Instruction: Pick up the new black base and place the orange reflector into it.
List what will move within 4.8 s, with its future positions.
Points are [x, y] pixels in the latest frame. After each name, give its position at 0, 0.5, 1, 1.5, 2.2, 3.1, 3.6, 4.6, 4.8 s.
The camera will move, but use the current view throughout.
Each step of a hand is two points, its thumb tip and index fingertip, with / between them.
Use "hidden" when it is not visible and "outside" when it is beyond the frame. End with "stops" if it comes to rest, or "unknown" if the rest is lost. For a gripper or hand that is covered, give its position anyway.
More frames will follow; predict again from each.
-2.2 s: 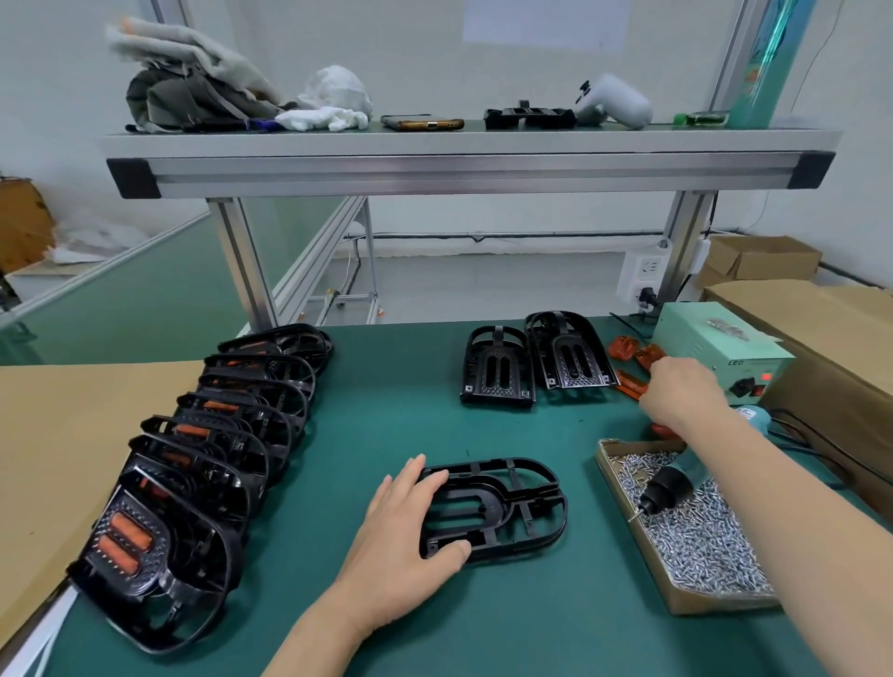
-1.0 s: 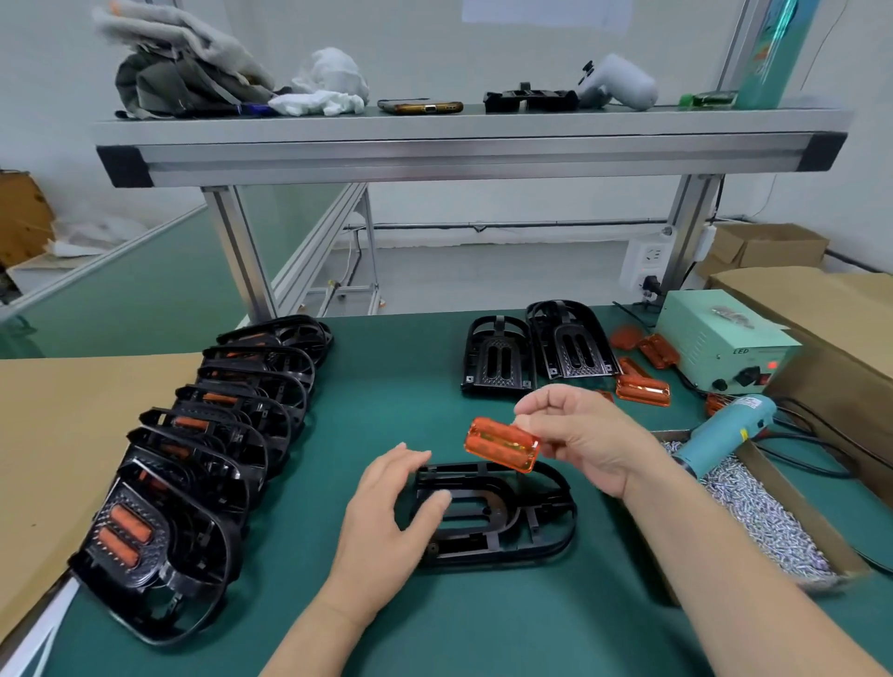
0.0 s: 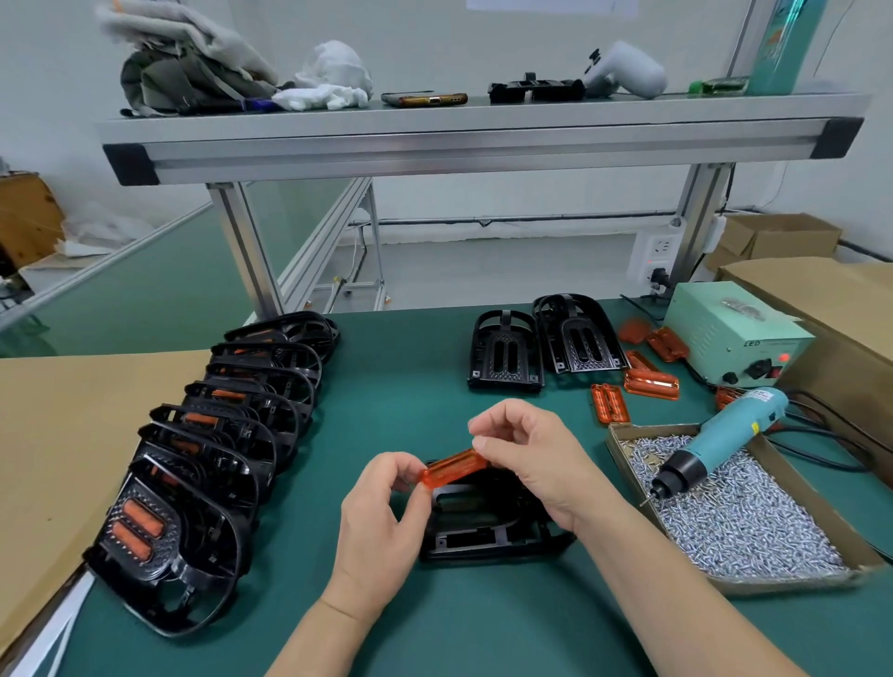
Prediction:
orange reflector: [456, 468] [457, 462] [462, 459] [461, 462] [460, 491] [469, 508] [470, 510] stops
left hand: [424, 484]/[429, 478] [426, 495]/[434, 460] [438, 488]/[432, 441] [443, 487]/[438, 440] [403, 470]/[413, 468] [439, 496]/[440, 508] [438, 490]/[440, 502] [491, 466]/[495, 460] [483, 463]/[486, 467]
right hand: [475, 445]/[474, 434] [489, 443]/[470, 428] [496, 444]/[477, 426] [504, 459]/[485, 442] [489, 479]/[484, 482] [516, 456]/[520, 460] [659, 444]/[643, 445] [486, 455]/[497, 463] [489, 452]/[493, 468]

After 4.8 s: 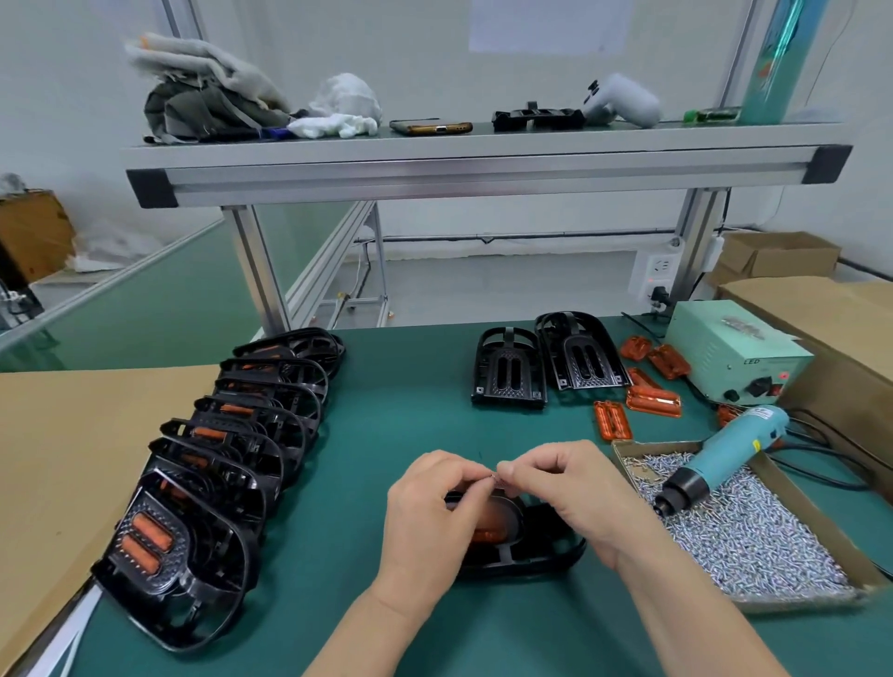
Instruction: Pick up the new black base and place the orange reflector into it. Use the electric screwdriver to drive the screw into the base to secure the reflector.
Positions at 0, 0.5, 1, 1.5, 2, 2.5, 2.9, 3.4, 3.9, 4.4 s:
teal electric screwdriver: [724, 455] [719, 446] [717, 450] [680, 423] [660, 389] [662, 394] [655, 394] [641, 390] [586, 393] [565, 392]
small silver screw: [495, 476] hidden hidden hidden [515, 492] [515, 493] [516, 501] [524, 506] hidden hidden
left hand: [488, 479]/[491, 483] [467, 483]/[473, 492] [466, 486]/[471, 494] [494, 487]/[498, 495] [510, 500]/[513, 503] [508, 502]/[513, 505] [510, 506]/[506, 511] [520, 552]/[490, 528] [518, 551]/[488, 534] [517, 550]/[483, 531]
right hand: [494, 468]/[497, 484] [674, 446]/[735, 428] [678, 447]/[740, 444] [666, 372]/[661, 386] [625, 345]/[632, 357] [619, 352]/[636, 365] [609, 361]/[629, 371] [588, 368]/[604, 377] [540, 375]/[553, 380] [521, 378]/[533, 386]

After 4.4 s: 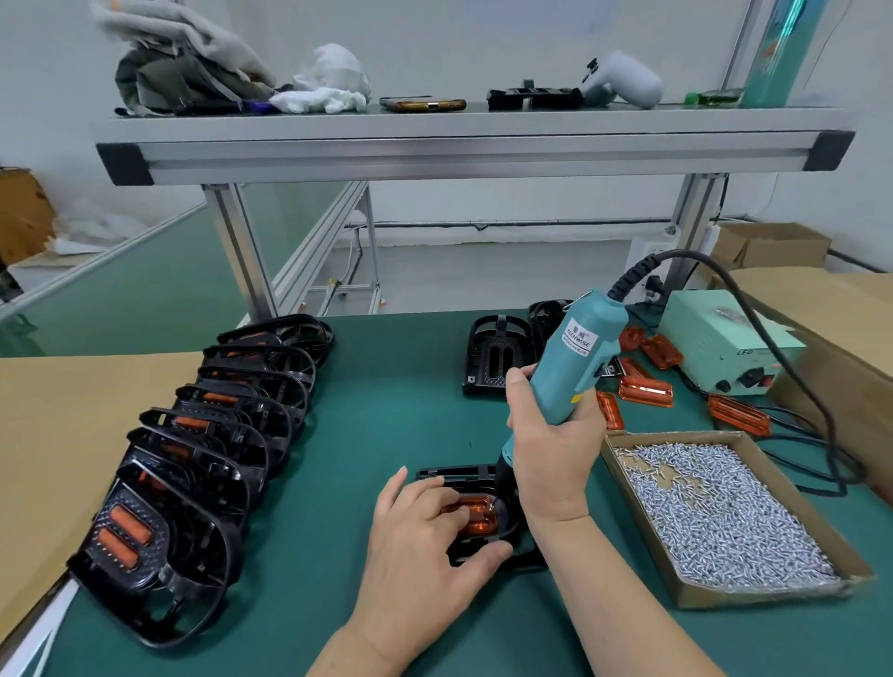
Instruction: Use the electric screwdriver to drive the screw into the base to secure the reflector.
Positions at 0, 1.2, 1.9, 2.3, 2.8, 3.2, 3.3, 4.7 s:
teal electric screwdriver: [560, 384] [558, 384] [621, 378] [700, 384] [680, 411] [679, 415] [683, 415] [659, 431]
right hand: [513, 368]/[525, 376] [511, 374]/[521, 387] [538, 357]/[552, 369] [669, 357]/[654, 369] [622, 390]/[648, 408] [629, 407]/[667, 395] [633, 405]/[671, 393] [642, 477]/[635, 485]

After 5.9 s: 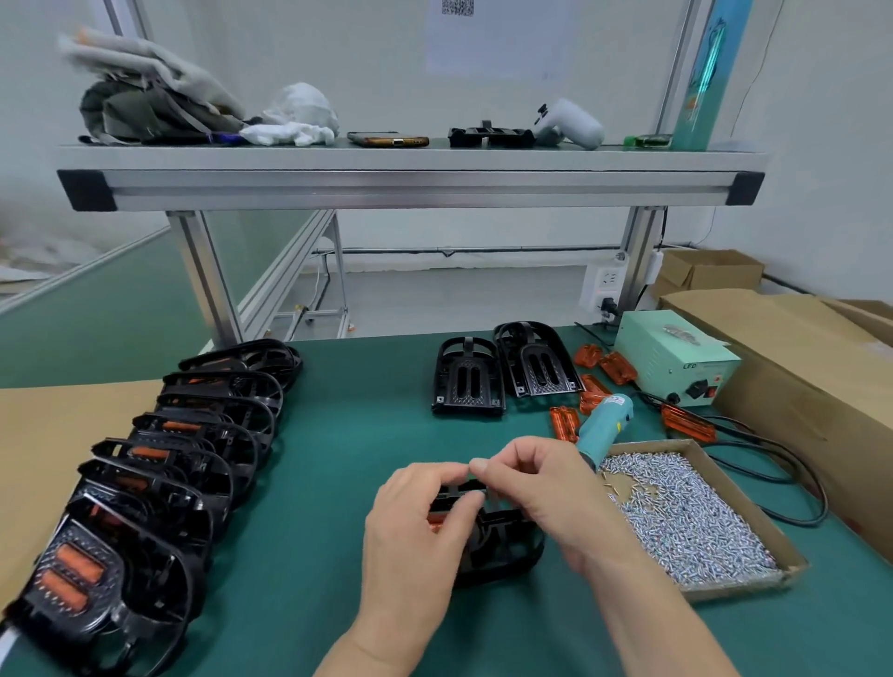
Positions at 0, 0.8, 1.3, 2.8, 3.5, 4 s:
teal electric screwdriver: [596, 440] [596, 440] [596, 440] [595, 411] [534, 402] [533, 397]
small silver screw: [472, 472] [457, 487] hidden hidden [418, 493] [423, 495]
left hand: [482, 493]/[476, 474] [466, 500]/[470, 498] [429, 495]/[437, 518] [408, 499]/[417, 515] [416, 505]/[417, 491] [415, 506]/[422, 492]
right hand: [468, 463]/[489, 480] [445, 476]/[484, 492] [542, 418]/[551, 437] [576, 366]/[565, 373] [522, 357]/[539, 367] [523, 357]/[542, 369]

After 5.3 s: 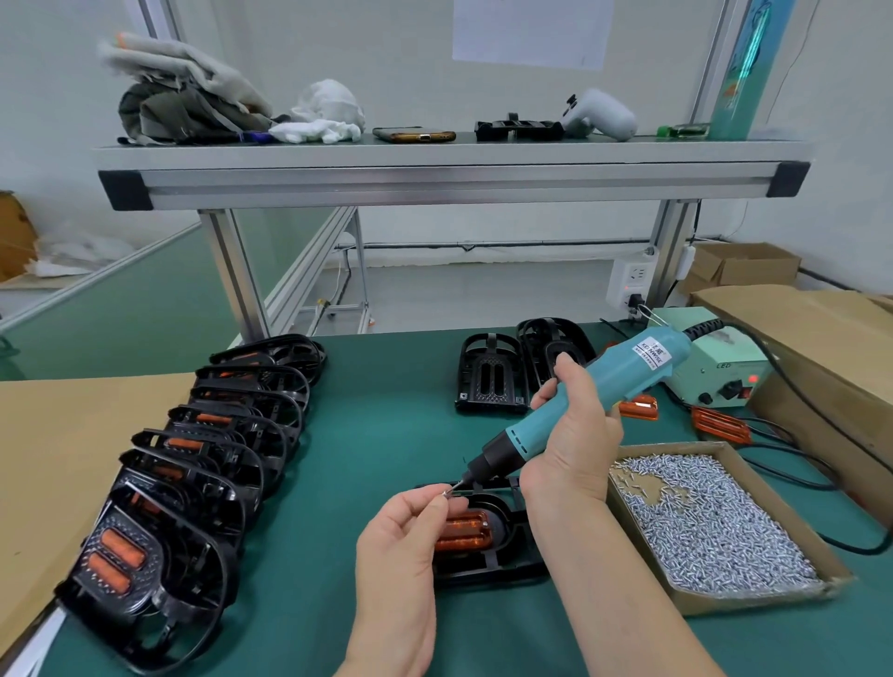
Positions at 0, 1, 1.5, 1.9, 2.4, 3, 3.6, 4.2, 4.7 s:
teal electric screwdriver: [579, 403] [570, 406] [555, 391] [504, 390] [486, 394] [457, 394] [452, 395] [513, 375] [652, 408]
small silver screw: [449, 491] [441, 494] [429, 500] hidden hidden hidden hidden hidden hidden
left hand: [442, 503]/[449, 495] [433, 502]/[443, 491] [431, 522]/[412, 470] [464, 586]/[392, 444] stops
right hand: [556, 355]/[572, 369] [547, 358]/[561, 370] [525, 350]/[542, 365] [462, 369]/[472, 381] [444, 379]/[457, 393] [417, 386]/[428, 407] [412, 393]/[435, 419] [466, 350]/[479, 366] [653, 358]/[646, 378]

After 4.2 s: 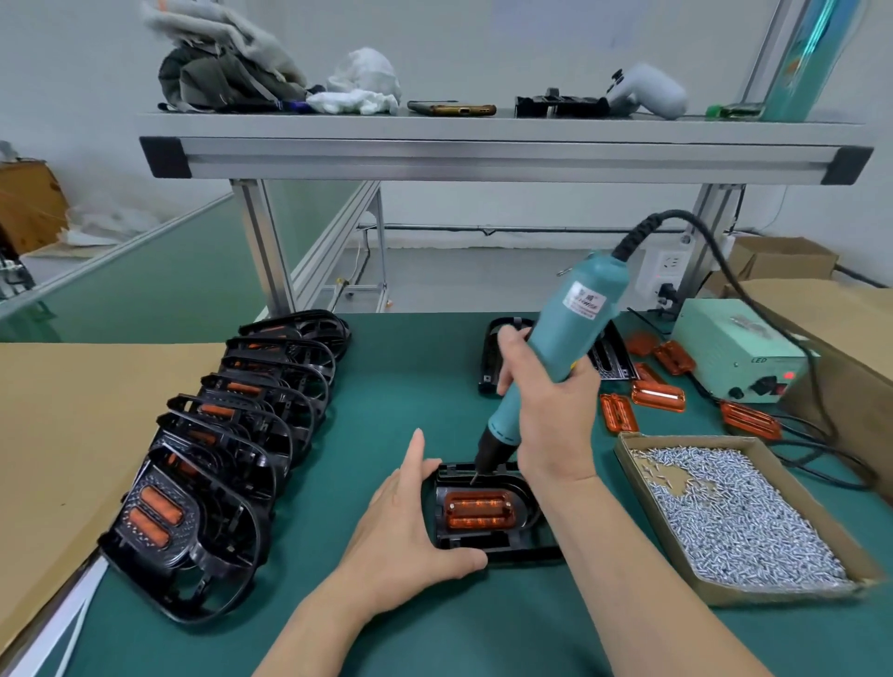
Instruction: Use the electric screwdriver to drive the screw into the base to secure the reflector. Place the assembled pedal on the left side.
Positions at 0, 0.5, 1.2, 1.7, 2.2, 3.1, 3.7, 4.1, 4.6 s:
black pedal base: [505, 514] [514, 510] [510, 511] [498, 495] [495, 464] [435, 390] [413, 331] [409, 342] [405, 347]
orange reflector: [479, 510] [479, 510] [472, 510] [464, 498] [440, 454] [402, 386] [390, 329] [387, 340] [383, 342]
teal electric screwdriver: [553, 356] [687, 398] [696, 444] stops
left hand: [485, 560]/[413, 422] [486, 557]/[415, 421] [480, 550]/[421, 428] [475, 531]/[411, 427] [462, 455]/[402, 401] [394, 429]/[408, 441] [390, 351]/[399, 358] [384, 363]/[390, 362] [380, 353]/[391, 361]
right hand: [502, 329]/[514, 346] [690, 347]/[680, 367] [675, 420]/[725, 436] [622, 432]/[617, 390] [553, 468]/[514, 442] [494, 384]/[492, 369] [469, 424]/[465, 401] stops

